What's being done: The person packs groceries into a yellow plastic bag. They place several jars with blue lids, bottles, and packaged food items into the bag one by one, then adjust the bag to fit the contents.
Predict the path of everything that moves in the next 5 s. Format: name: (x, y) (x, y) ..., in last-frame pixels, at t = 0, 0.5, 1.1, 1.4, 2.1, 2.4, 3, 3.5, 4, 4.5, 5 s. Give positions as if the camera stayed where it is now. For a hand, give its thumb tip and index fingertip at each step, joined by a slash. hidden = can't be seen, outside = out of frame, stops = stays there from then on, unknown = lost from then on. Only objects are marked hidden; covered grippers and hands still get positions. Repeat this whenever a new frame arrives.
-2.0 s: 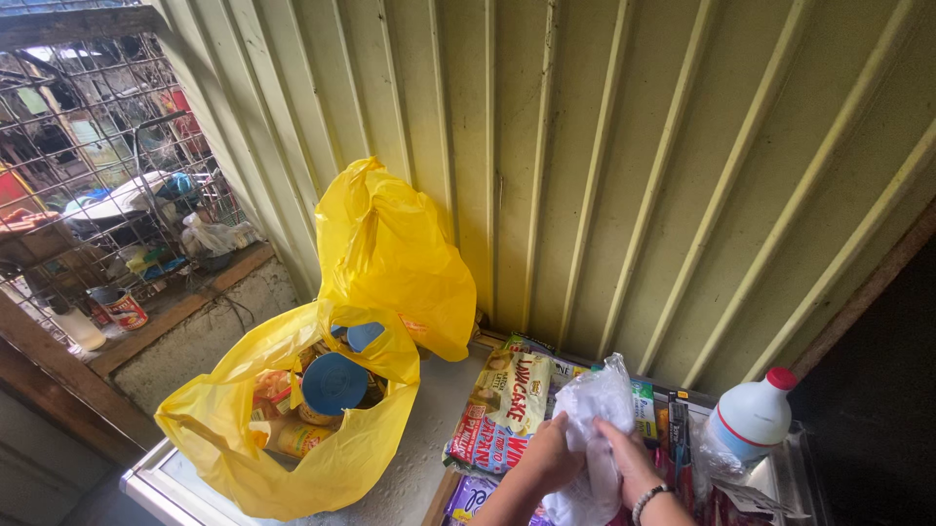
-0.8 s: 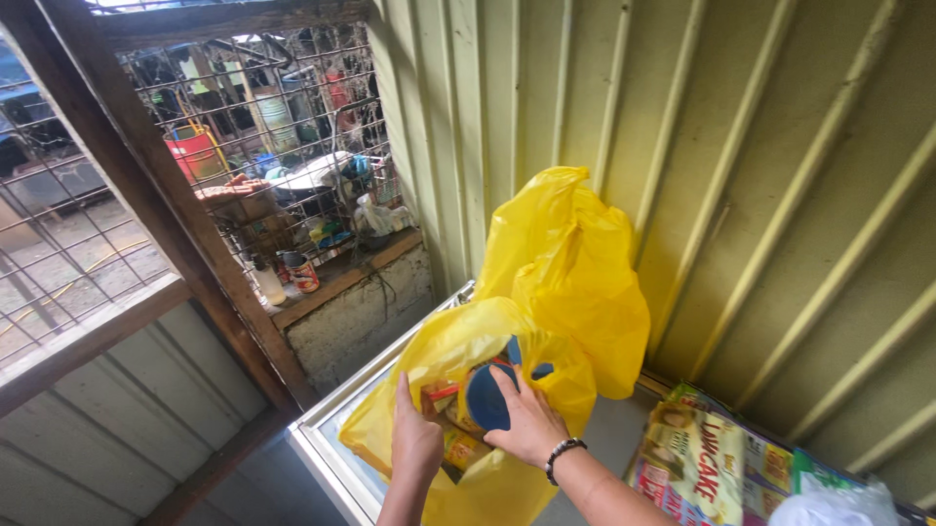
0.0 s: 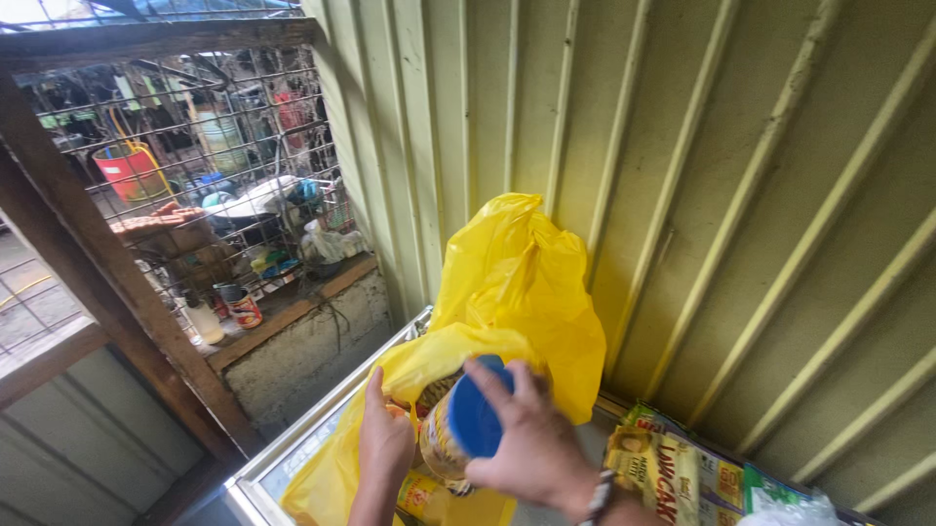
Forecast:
yellow plastic bag: (402, 438) (437, 431) (431, 418) (424, 422) (430, 425) (432, 424) (433, 425) (434, 433) (429, 444) stops
blue-lidded jar with orange label: (468, 421) (611, 383) (577, 424) (572, 425) (581, 410) stops
blue-lidded jar of wafer sticks: (501, 402) (501, 402) (501, 402) (501, 402) (501, 402) (475, 391) (477, 394) (473, 404) (544, 494) (553, 475) (544, 477)
left hand: (402, 415)/(377, 371) (496, 399)/(488, 385) (532, 452)/(539, 445) (494, 430)/(508, 422) (443, 422)/(448, 417) (426, 368)/(434, 336) (439, 369)/(451, 331) (440, 385)/(445, 346) (445, 413)/(459, 400) outside/(468, 524) (461, 412)/(452, 410)
right hand: (478, 470)/(471, 358) (606, 389)/(614, 308) (565, 431)/(571, 377) (565, 432)/(569, 371) (510, 425)/(500, 399) (486, 401)/(480, 381) (495, 427)/(468, 361) (488, 434)/(457, 371) (565, 496)/(510, 389) (566, 505)/(532, 425) (531, 492)/(533, 444)

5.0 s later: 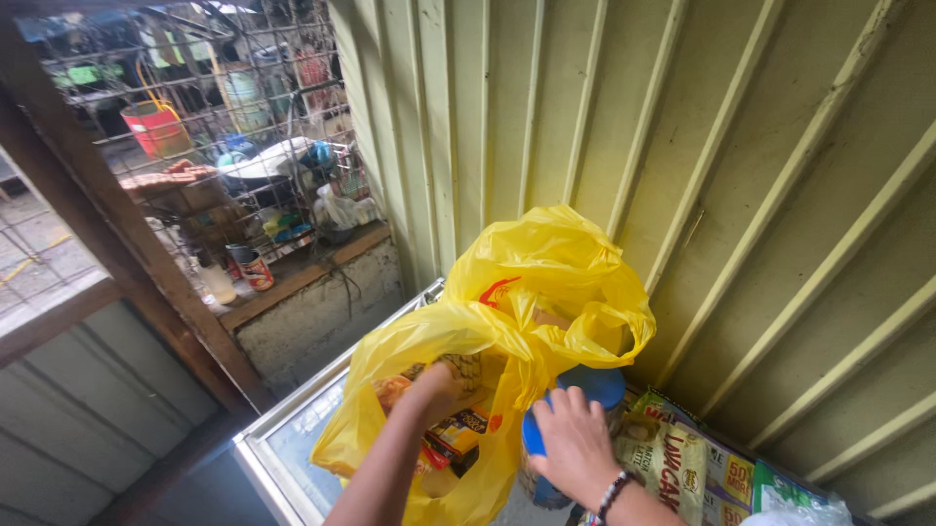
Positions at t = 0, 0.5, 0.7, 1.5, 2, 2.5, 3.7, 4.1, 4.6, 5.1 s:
yellow plastic bag: (431, 409) (441, 415) (448, 419) (441, 419) (416, 418) (445, 405) (423, 416) (426, 417) (428, 431) (431, 408)
blue-lidded jar of wafer sticks: (551, 450) (566, 438) stops
blue-lidded jar of wafer sticks: (461, 373) (448, 347) (454, 352) (462, 350) (517, 478) (521, 509) (537, 498) stops
white bottle with yellow cap: hidden hidden hidden hidden hidden hidden hidden (434, 438) (456, 488) outside
left hand: (470, 381)/(462, 379) (424, 344)/(435, 322) (416, 355)/(431, 337) (426, 339)/(438, 323) (452, 398)/(464, 393) (452, 476)/(457, 477) (398, 449)/(393, 433) (391, 409)/(382, 386) (447, 423)/(437, 381) (452, 471)/(450, 468)
right hand: (537, 464)/(542, 417) (448, 357)/(444, 316) (452, 360)/(451, 330) (445, 362)/(441, 309) (506, 479)/(489, 386) outside/(496, 463) (443, 472)/(442, 466) (426, 438)/(420, 412) (442, 470)/(432, 428) outside

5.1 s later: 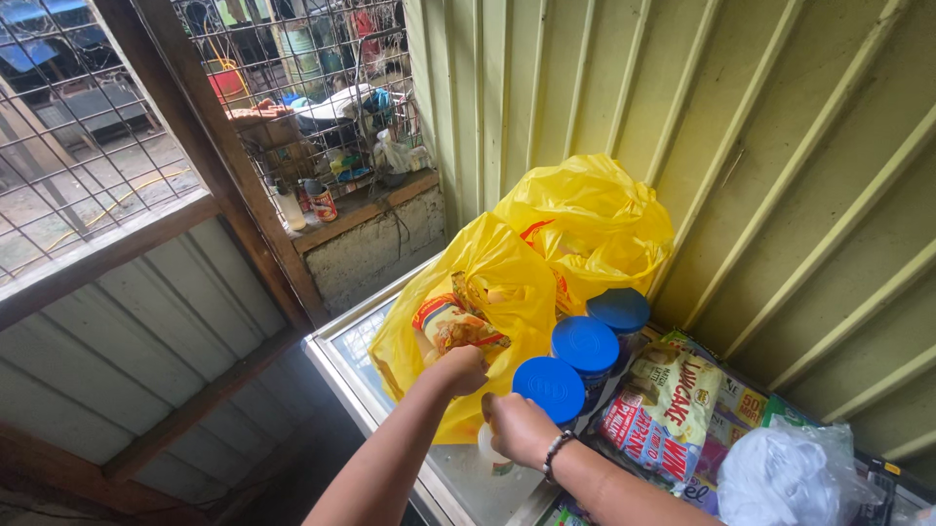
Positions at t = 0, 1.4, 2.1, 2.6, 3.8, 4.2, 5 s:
yellow plastic bag: (465, 324) (463, 343) (465, 335) (451, 344) (458, 343) (460, 340) (457, 326)
dark bottle with red cap: hidden hidden (433, 354) (513, 351) (541, 447) stops
cream bottle with red and white cap: (442, 345) (442, 345) (442, 345) (442, 345) (442, 345) (442, 345) (454, 316)
left hand: (480, 378)/(478, 378) (468, 415)/(467, 405) (442, 344)/(431, 332) (524, 314)/(507, 298) (466, 395)/(478, 391) (491, 401)/(493, 393) (466, 319)/(452, 304)
right hand: (500, 433)/(491, 420) (481, 395)/(480, 396) (473, 361)/(459, 329) (499, 349)/(505, 293) (499, 390)/(502, 379) (510, 337)/(501, 306) (487, 327)/(484, 297)

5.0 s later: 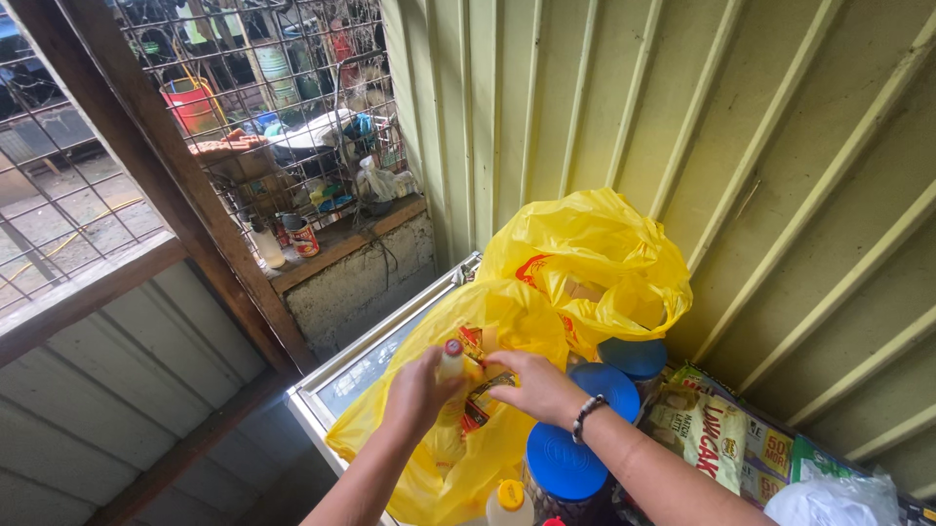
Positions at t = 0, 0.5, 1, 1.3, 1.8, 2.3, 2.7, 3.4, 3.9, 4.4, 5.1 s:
yellow plastic bag: (453, 394) (451, 404) (459, 389) (463, 381) (457, 370) (450, 374) (469, 372) (471, 348) (464, 384) stops
cream bottle with red and white cap: (449, 383) (500, 385) (509, 408) (501, 416) (506, 443) (502, 451) stops
Ding Dong snack packet: hidden hidden hidden hidden hidden hidden hidden (467, 335) (517, 298) (661, 413) (725, 496)
left hand: (462, 382)/(445, 363) (496, 379)/(468, 348) (482, 511)/(505, 477) (491, 452)/(490, 402) (479, 437)/(476, 423) (483, 374)/(489, 355) (491, 317)/(494, 308) (467, 311)/(466, 298) (487, 270)/(484, 262) (508, 314)/(507, 297) (673, 456)/(668, 433)
right hand: (487, 393)/(482, 356) (496, 358)/(502, 341) (503, 377)/(507, 363) (492, 395)/(500, 385) (498, 440)/(502, 421) (498, 452)/(503, 428) (493, 376)/(493, 338) (550, 361)/(548, 301) (518, 354)/(522, 281) (677, 449)/(648, 390) outside/(742, 466)

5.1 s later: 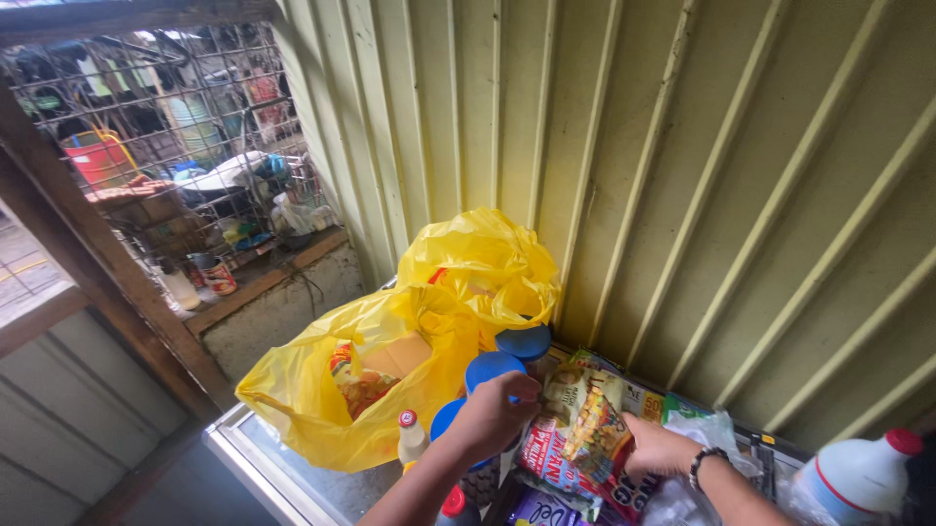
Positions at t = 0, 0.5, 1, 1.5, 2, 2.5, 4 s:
yellow plastic bag: (358, 380) (358, 380) (368, 363) (382, 365) (366, 370) stops
Ding Dong snack packet: (607, 446) (619, 419) stops
dark blue and red snack pack: hidden hidden (425, 385) (437, 405) (410, 357) (518, 375) hidden
red and cream snack bag: (360, 383) (360, 383) (360, 383) (360, 383) (360, 383) (360, 383) (378, 367)
left hand: (537, 408)/(536, 391) (376, 348)/(377, 333) (407, 405)/(404, 400) (421, 411)/(409, 379) (397, 336)/(393, 332) (470, 313)/(458, 293) (396, 397)/(393, 388)
right hand: (636, 477)/(623, 419) (487, 359)/(474, 357) (425, 381)/(426, 381) (439, 397)/(449, 386) (412, 369)/(409, 335) (520, 372)/(509, 355) (425, 386)/(419, 383)

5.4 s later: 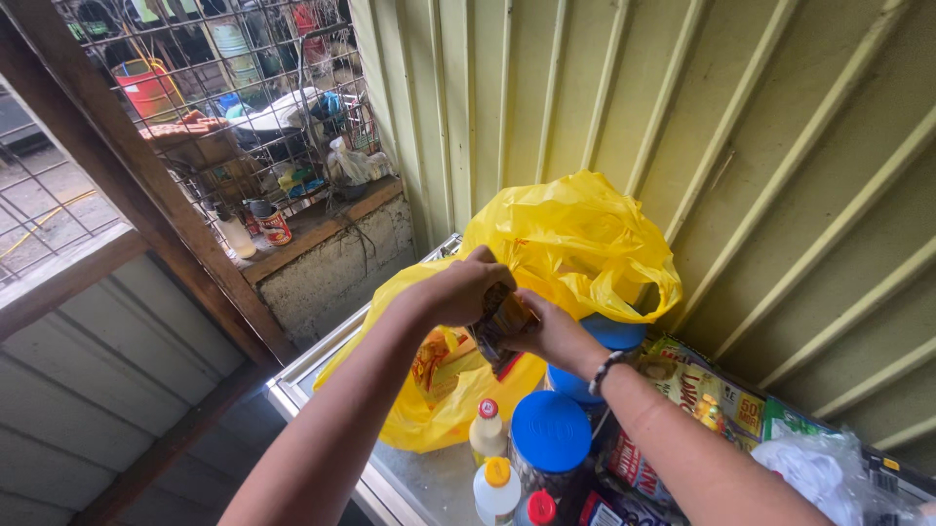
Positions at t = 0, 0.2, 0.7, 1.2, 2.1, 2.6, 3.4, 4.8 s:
yellow plastic bag: (431, 362) (431, 362) (431, 362) (431, 362) (441, 341) (449, 344) (449, 355) (449, 355)
dark blue and yellow snack pack: (500, 327) (547, 363) (655, 509) (643, 502) stops
red and cream snack bag: (430, 358) (430, 358) (430, 358) (445, 361) (438, 338) (449, 311) (827, 381) outside
left hand: (477, 306)/(508, 286) (512, 349)/(558, 309) (571, 374)/(570, 331) (438, 355)/(444, 350) (429, 367)/(422, 327) (432, 311)/(445, 298) (653, 299)/(637, 234) (821, 453)/(807, 397)
right hand: (504, 344)/(505, 304) (554, 368)/(543, 342) outside/(666, 486) (628, 436)/(640, 422) (504, 345)/(501, 295) (496, 351)/(493, 290) (751, 399)/(774, 321) (826, 505)/(910, 466)

